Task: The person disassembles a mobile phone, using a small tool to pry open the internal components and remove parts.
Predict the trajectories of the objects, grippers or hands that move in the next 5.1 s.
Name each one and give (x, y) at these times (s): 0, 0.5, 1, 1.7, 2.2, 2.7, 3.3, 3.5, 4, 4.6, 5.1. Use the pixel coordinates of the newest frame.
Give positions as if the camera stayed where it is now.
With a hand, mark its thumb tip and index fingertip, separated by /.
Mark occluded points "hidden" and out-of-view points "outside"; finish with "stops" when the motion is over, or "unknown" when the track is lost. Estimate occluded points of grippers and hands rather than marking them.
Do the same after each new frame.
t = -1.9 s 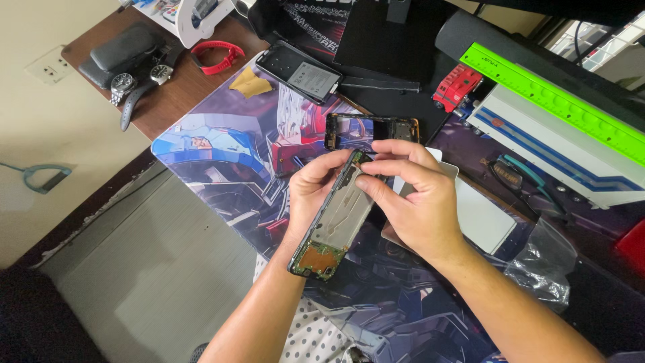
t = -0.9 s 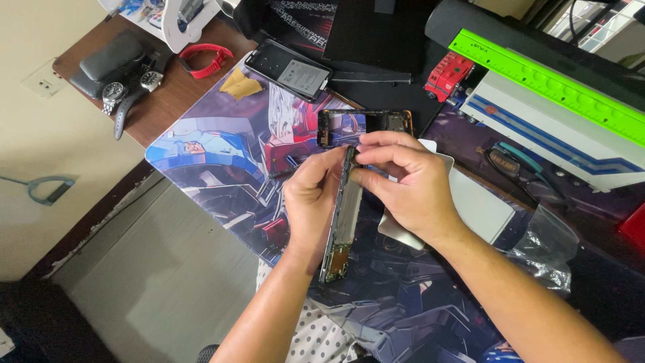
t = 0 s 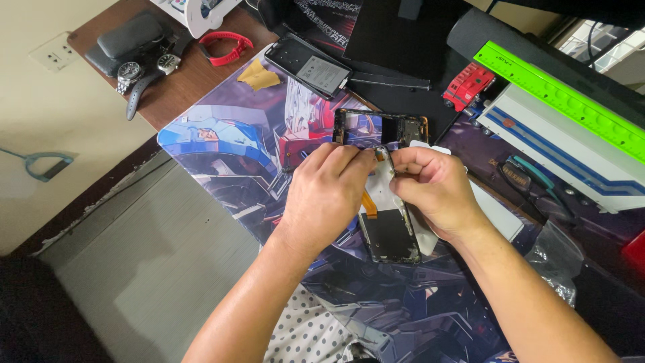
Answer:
silver and black phone chassis: (388, 208) (395, 208) (396, 210) (406, 217) (405, 224) (409, 222) (408, 231) (400, 228) (394, 228) (391, 227) (389, 222)
orange and black flex cable: (369, 204) (377, 205) (364, 204) (373, 213) (364, 223) (355, 233) (394, 221) (392, 221) (385, 223) (379, 225) (371, 224)
left hand: (362, 175)/(370, 156) (368, 169)/(365, 152) (359, 174)/(365, 151) (366, 185)/(373, 160) (367, 202)/(374, 185) (368, 190)/(385, 182) (366, 184)/(359, 181) (368, 179)/(362, 180) (363, 181)/(361, 173) (361, 180)/(352, 182) (352, 174)/(348, 175)
right hand: (393, 187)/(386, 164) (393, 177)/(388, 161) (392, 179)/(385, 159) (391, 178)/(382, 161) (385, 190)/(379, 177) (386, 197)/(378, 187) (381, 195)/(373, 179) (376, 192)/(371, 173) (375, 192)/(369, 174) (377, 190)/(371, 173) (377, 187)/(373, 171)

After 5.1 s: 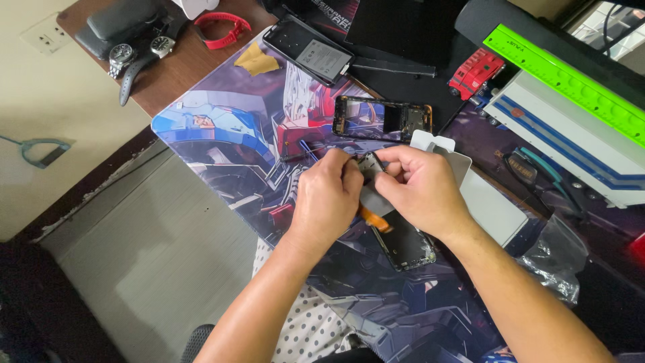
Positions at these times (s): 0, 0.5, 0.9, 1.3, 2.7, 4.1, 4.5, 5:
silver and black phone chassis: (391, 215) (389, 214) (402, 203) (456, 185) (342, 246) (338, 205) stops
orange and black flex cable: (372, 217) (372, 217) (324, 177) (293, 92) (266, 109) stops
blue plastic pry pick: hidden hidden (349, 215) (349, 215) hidden (340, 234) stops
left hand: (354, 164)/(349, 165) (357, 163)/(351, 161) (319, 128)/(308, 111) (292, 118)/(300, 101) (287, 214)/(293, 199) (322, 250)/(333, 230) (312, 253)/(338, 228) (317, 255)/(342, 226)
right hand: (379, 177)/(375, 161) (374, 176)/(377, 161) (395, 161)/(397, 147) (457, 139)/(459, 117) (386, 230)/(385, 203) (362, 230)/(366, 198) (362, 228)/(381, 178) (359, 229)/(398, 171)

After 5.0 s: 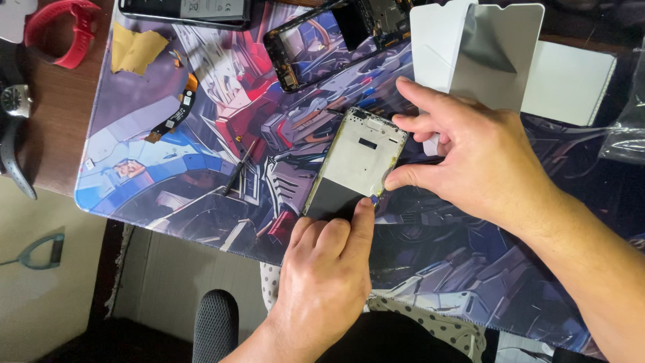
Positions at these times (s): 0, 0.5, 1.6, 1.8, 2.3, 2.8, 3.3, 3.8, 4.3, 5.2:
blue plastic pry pick: (374, 201) (379, 193) (382, 184) (380, 185) (388, 168) (390, 168) (378, 161) (371, 174) (373, 177) (387, 168)
left hand: (357, 245)/(369, 200) (362, 235)/(374, 193) (366, 230)/(379, 185) (363, 227)/(377, 185) (374, 207)/(384, 166) (372, 203)/(383, 169) (361, 190)/(369, 162) (351, 208)/(364, 175) (354, 207)/(367, 179) (373, 202)/(383, 169)
right hand: (390, 186)/(404, 85) (392, 186)/(406, 80) (391, 183)/(406, 82) (391, 180)/(409, 80) (394, 179)/(403, 90) (402, 163)/(406, 79) (400, 165)/(405, 87) (395, 165)/(398, 152) (391, 145)/(405, 132) (398, 133)/(401, 121)

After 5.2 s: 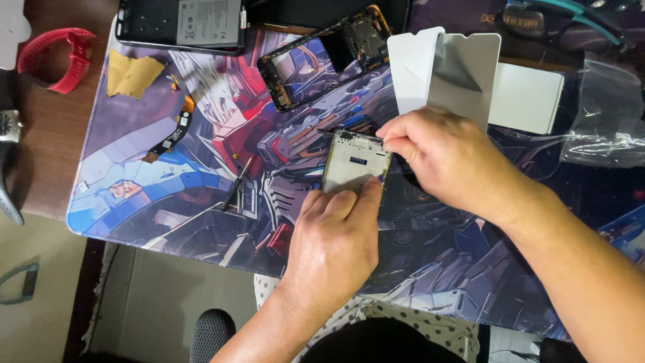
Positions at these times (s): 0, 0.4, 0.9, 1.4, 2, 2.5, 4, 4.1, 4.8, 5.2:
silver and black phone chassis: (351, 185) (352, 185) (351, 186) (350, 185) (346, 178) (349, 191) (319, 189) (318, 190) (317, 189) (318, 183)
blue plastic pry pick: (380, 179) (380, 179) (379, 178) (381, 174) (380, 173) (341, 176) (363, 206) stops
left hand: (368, 212)/(377, 180) (369, 212)/(376, 179) (368, 215)/(374, 177) (366, 215)/(374, 174) (368, 207)/(377, 173) (334, 195)/(329, 178) (341, 226)/(357, 201) (341, 226)/(358, 199) (341, 225)/(357, 206) (338, 218)/(349, 208)
right hand: (389, 145)/(392, 134) (401, 158)/(392, 129) (391, 174)/(385, 138) (393, 173)/(390, 146) (390, 173)/(386, 147) (392, 200)/(373, 160) (369, 210)/(331, 137) (371, 210)/(332, 134) (370, 206)/(333, 128) (373, 205)/(336, 124)

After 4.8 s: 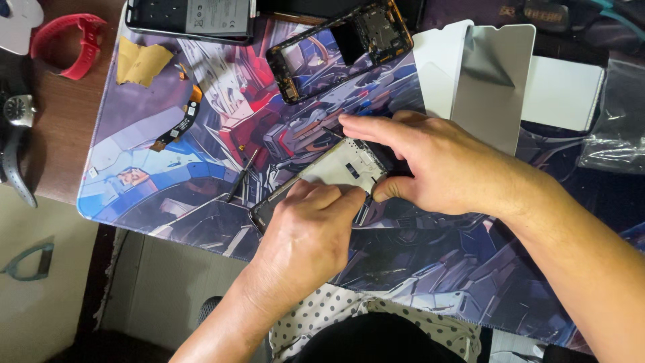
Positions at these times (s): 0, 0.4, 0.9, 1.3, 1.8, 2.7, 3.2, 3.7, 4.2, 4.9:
silver and black phone chassis: (324, 179) (324, 174) (330, 165) (325, 172) (322, 171) (328, 169) (326, 169) (332, 160) (325, 165) (308, 168)
left hand: (346, 217)/(363, 198) (343, 209)/(355, 199) (348, 205)/(358, 199) (334, 210)/(347, 201) (335, 212)/(354, 195) (339, 209)/(356, 197) (339, 210)/(356, 199) (349, 204)/(367, 192) (342, 207)/(355, 202) (333, 214)/(358, 198)
right hand: (377, 199)/(341, 118) (380, 198)/(344, 114) (381, 198)/(347, 110) (381, 198)/(349, 109) (380, 196)/(347, 109) (380, 201)/(349, 107) (381, 201)/(350, 109) (382, 202)/(349, 106) (379, 202)/(349, 102) (386, 188)/(356, 119)

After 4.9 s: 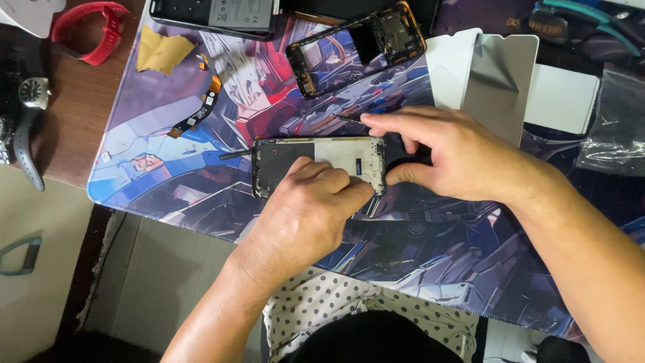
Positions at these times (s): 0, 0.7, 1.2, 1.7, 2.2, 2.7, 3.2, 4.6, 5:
silver and black phone chassis: (319, 164) (318, 167) (317, 168) (314, 167) (316, 160) (307, 154) (355, 168) (368, 186) (364, 167)
blue plastic pry pick: (375, 191) (374, 191) (374, 201) (370, 205) (366, 181) (363, 157) (364, 148) (322, 152) (316, 159)
left hand: (343, 209)/(367, 194) (346, 204)/(368, 194) (353, 211)/(370, 200) (359, 221)/(365, 211) (363, 205)/(370, 185) (354, 154)/(351, 147) (358, 145)/(347, 140) (314, 167)/(313, 153) (309, 186)/(311, 160)
right hand: (393, 186)/(366, 119) (387, 184)/(363, 134) (388, 184)/(371, 153) (383, 183)/(372, 155) (383, 181)/(374, 154) (378, 202)/(370, 150) (383, 196)/(372, 117) (375, 187)/(368, 127) (340, 205)/(373, 113)

